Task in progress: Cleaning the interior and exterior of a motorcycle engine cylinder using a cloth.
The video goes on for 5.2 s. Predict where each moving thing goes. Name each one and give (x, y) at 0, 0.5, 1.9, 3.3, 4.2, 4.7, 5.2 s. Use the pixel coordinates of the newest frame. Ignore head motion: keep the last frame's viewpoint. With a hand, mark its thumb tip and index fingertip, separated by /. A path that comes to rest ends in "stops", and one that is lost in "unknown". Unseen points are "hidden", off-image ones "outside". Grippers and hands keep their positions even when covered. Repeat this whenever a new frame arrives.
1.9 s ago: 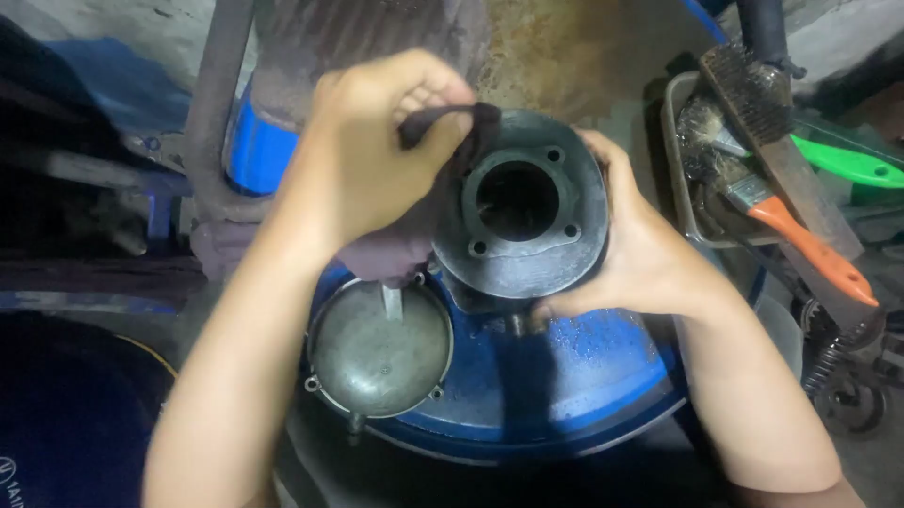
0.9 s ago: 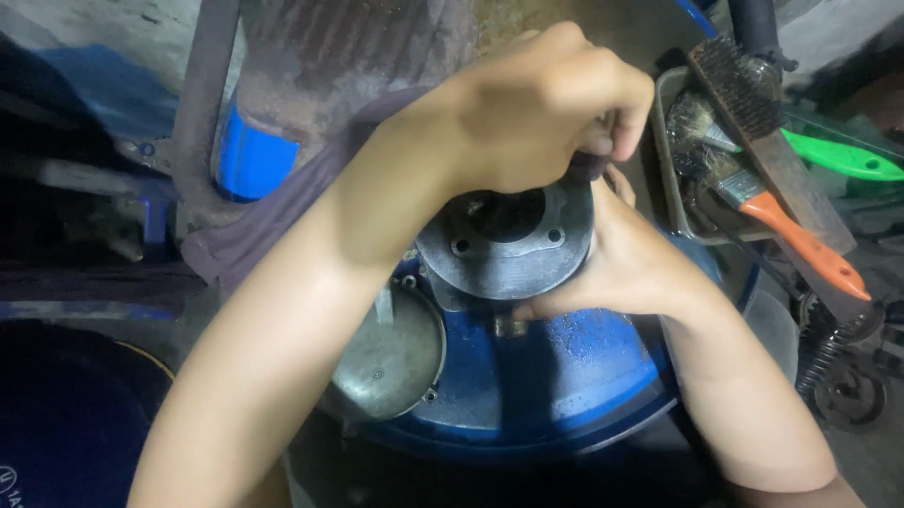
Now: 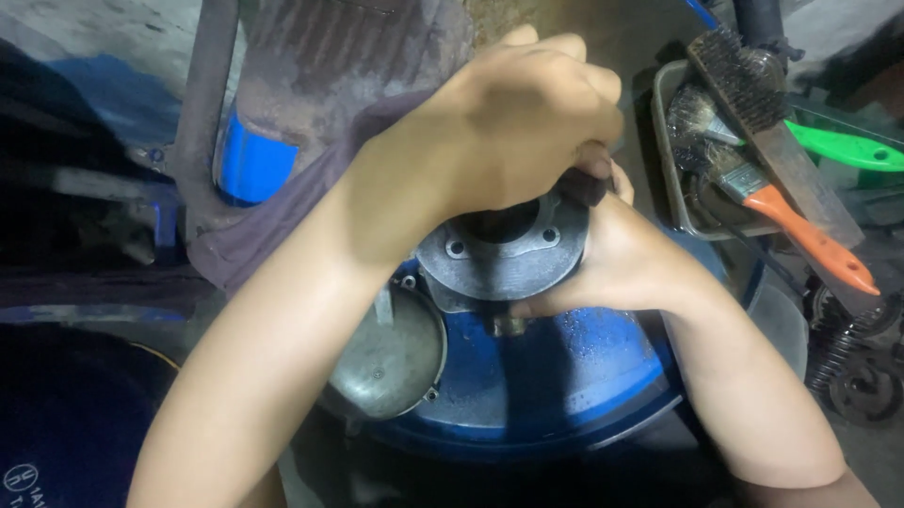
dark purple cloth: (290, 209) (294, 204) (399, 180) (394, 209) (387, 216) (388, 225) (388, 227)
grey metal engine cylinder: (503, 237) (503, 219) (539, 184) (521, 196) (518, 196) (513, 199) (510, 199)
left hand: (574, 137)/(563, 161) (642, 90)/(613, 104) (563, 260)/(531, 312) (577, 326)/(549, 325) (559, 320)/(553, 299) (516, 341)/(532, 300) (558, 319)/(551, 300)
right hand: (523, 320)/(525, 173) (520, 321)/(526, 141) (543, 299)/(554, 134) (540, 307)/(567, 110) (543, 309)/(564, 155) (541, 302)/(561, 165) (547, 312)/(567, 163)

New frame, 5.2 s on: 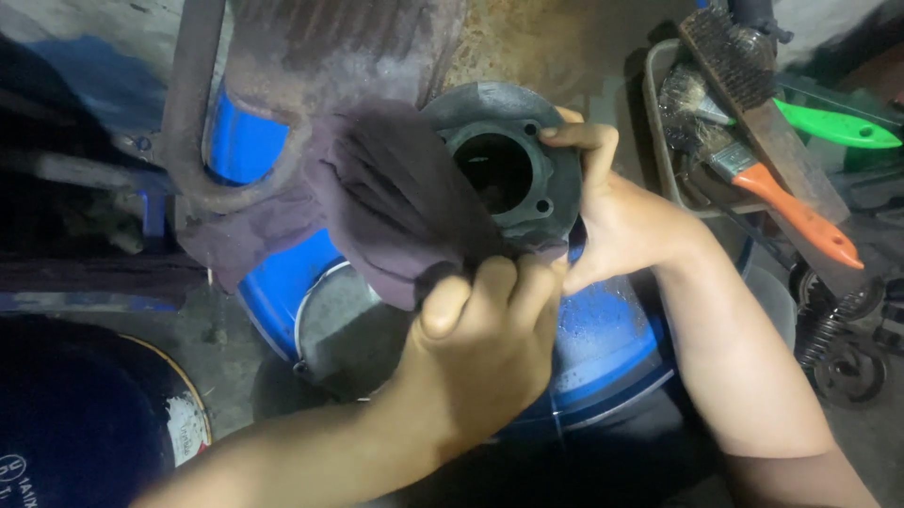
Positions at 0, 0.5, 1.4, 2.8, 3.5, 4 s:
dark purple cloth: (379, 198) (360, 196) (320, 174) (333, 190) (325, 189) (333, 190)
left hand: (549, 288)/(542, 271) (485, 313)/(529, 271) (399, 269)/(416, 272) (465, 300)/(486, 283) (429, 292)/(453, 277) (452, 307)/(489, 282)
right hand: (539, 289)/(558, 137) (529, 282)/(549, 145) (536, 280)/(543, 134) (524, 277)/(540, 136) stops

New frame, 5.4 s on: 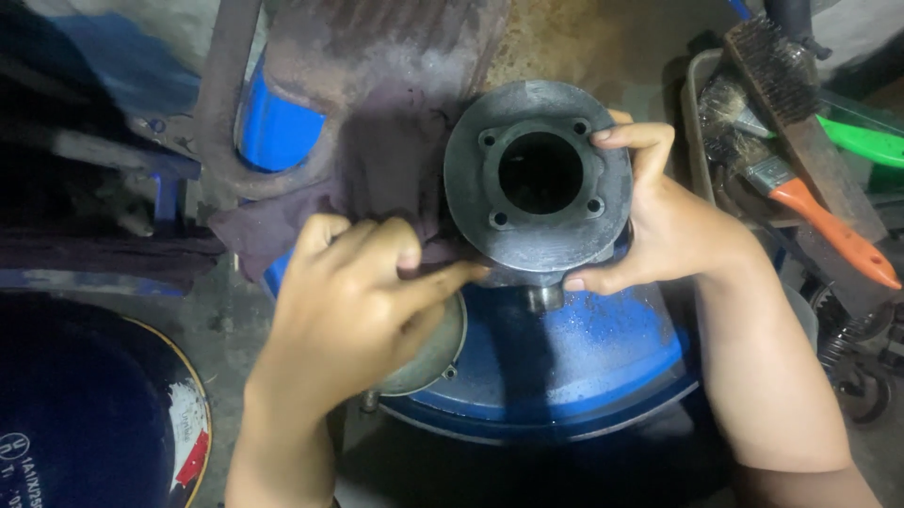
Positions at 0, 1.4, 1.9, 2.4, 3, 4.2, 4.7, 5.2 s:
dark purple cloth: (374, 176) (383, 187) (386, 191) (381, 187) (377, 188) (439, 212) (439, 171) (396, 183)
left hand: (441, 283)/(478, 265) (528, 304)/(518, 293) (495, 319)/(527, 283) (488, 306)/(521, 274) (414, 251)/(413, 265) (527, 81)/(520, 88) (460, 249)/(457, 213) (531, 304)/(514, 302)
right hand: (569, 281)/(601, 140) (571, 280)/(601, 140) (571, 281)/(601, 139) (573, 282)/(600, 141) (572, 281)/(601, 139) (571, 286)/(621, 86) (572, 285)/(611, 99) (622, 270)/(644, 86)

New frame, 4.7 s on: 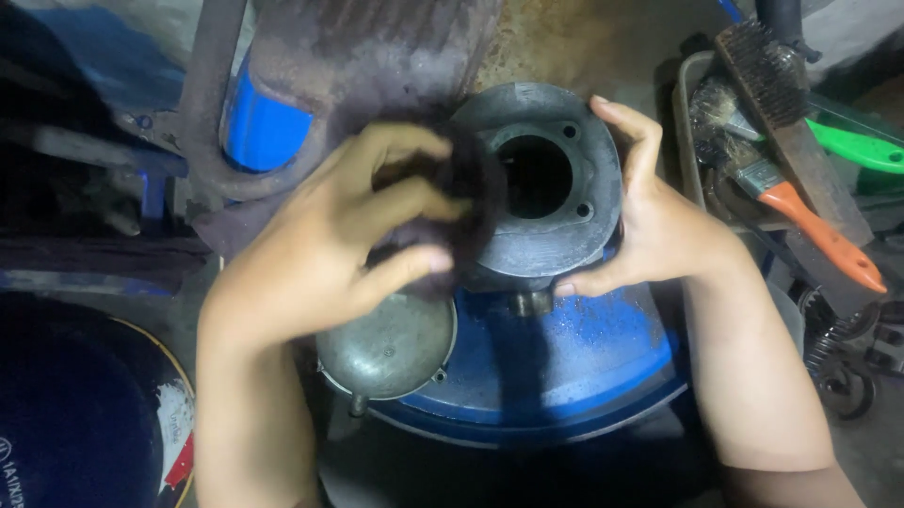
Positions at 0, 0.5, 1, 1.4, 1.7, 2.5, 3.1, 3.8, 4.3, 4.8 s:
dark purple cloth: (424, 176) (380, 189) (387, 207) (423, 227) (392, 222) (382, 212) (366, 198) stops
left hand: (446, 256)/(442, 219) (517, 311)/(500, 310) (566, 345)/(575, 306) (599, 369)/(622, 362) (551, 334)/(562, 310) (519, 333)/(551, 294) (465, 305)/(489, 284) (491, 333)/(525, 288) (454, 329)/(506, 281) (490, 337)/(526, 288)
right hand: (561, 289)/(598, 103) (609, 277)/(631, 91) (577, 267)/(603, 105) (586, 252)/(616, 118) (604, 275)/(629, 99) (569, 289)/(604, 112) (561, 287)/(601, 114) (561, 291)/(610, 121) (561, 294)/(606, 117) (562, 303)/(622, 92)

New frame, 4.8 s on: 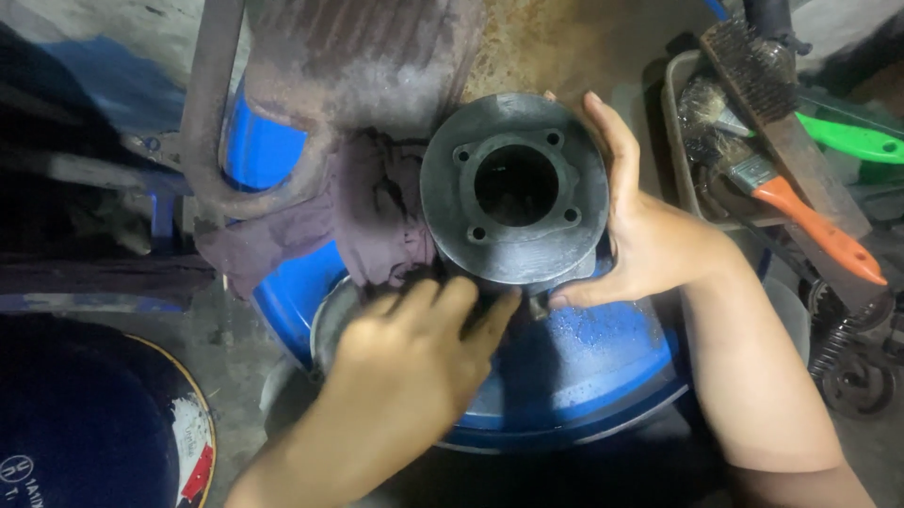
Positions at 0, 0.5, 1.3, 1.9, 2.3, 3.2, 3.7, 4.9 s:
dark purple cloth: (360, 214) (353, 211) (360, 204) (404, 232) (413, 233) (370, 173) (383, 228) (439, 246)
left hand: (482, 343)/(515, 294) (476, 331)/(528, 300) (397, 297)/(437, 276) (424, 222)/(439, 192) (426, 135)/(437, 99) (504, 313)/(526, 303) (566, 333)/(566, 299) (620, 396)/(636, 358)
right hand: (555, 307)/(598, 100) (551, 304)/(596, 100) (553, 301)/(576, 117) (549, 293)/(585, 105) (551, 303)/(555, 108) (584, 319)/(592, 94) (556, 304)/(582, 110) (553, 266)/(583, 133)

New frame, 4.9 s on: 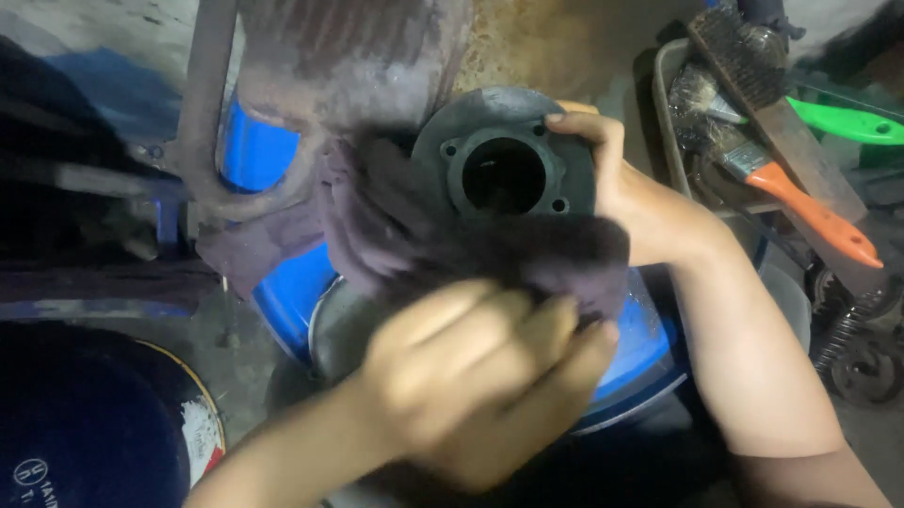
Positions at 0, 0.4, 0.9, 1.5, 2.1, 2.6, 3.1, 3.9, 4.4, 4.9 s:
dark purple cloth: (417, 237) (396, 236) (351, 220) (337, 189) (322, 180) (310, 194) (301, 192) (255, 231) (371, 244) (294, 203)
grey metal engine cylinder: (504, 175) (505, 180) (499, 185) (501, 181) (516, 186) (515, 186) (514, 193) (505, 188) (498, 188) (511, 221)
left hand: (593, 377)/(611, 341) (559, 335)/(591, 285) (448, 311)/(492, 290) (388, 260)/(425, 261) (478, 209)/(495, 196) (507, 191)/(503, 142) (511, 165)/(492, 162) (475, 200)/(467, 208) (443, 126)/(440, 114) (561, 195)/(586, 189)
right hand: (542, 258)/(565, 124) (542, 267)/(565, 129) (546, 294)/(554, 135) (543, 293)/(551, 128) (542, 287)/(550, 130) (546, 282)/(557, 88) (540, 291)/(541, 94) (536, 285)/(545, 95) (530, 289)/(517, 102) (539, 292)/(519, 108)

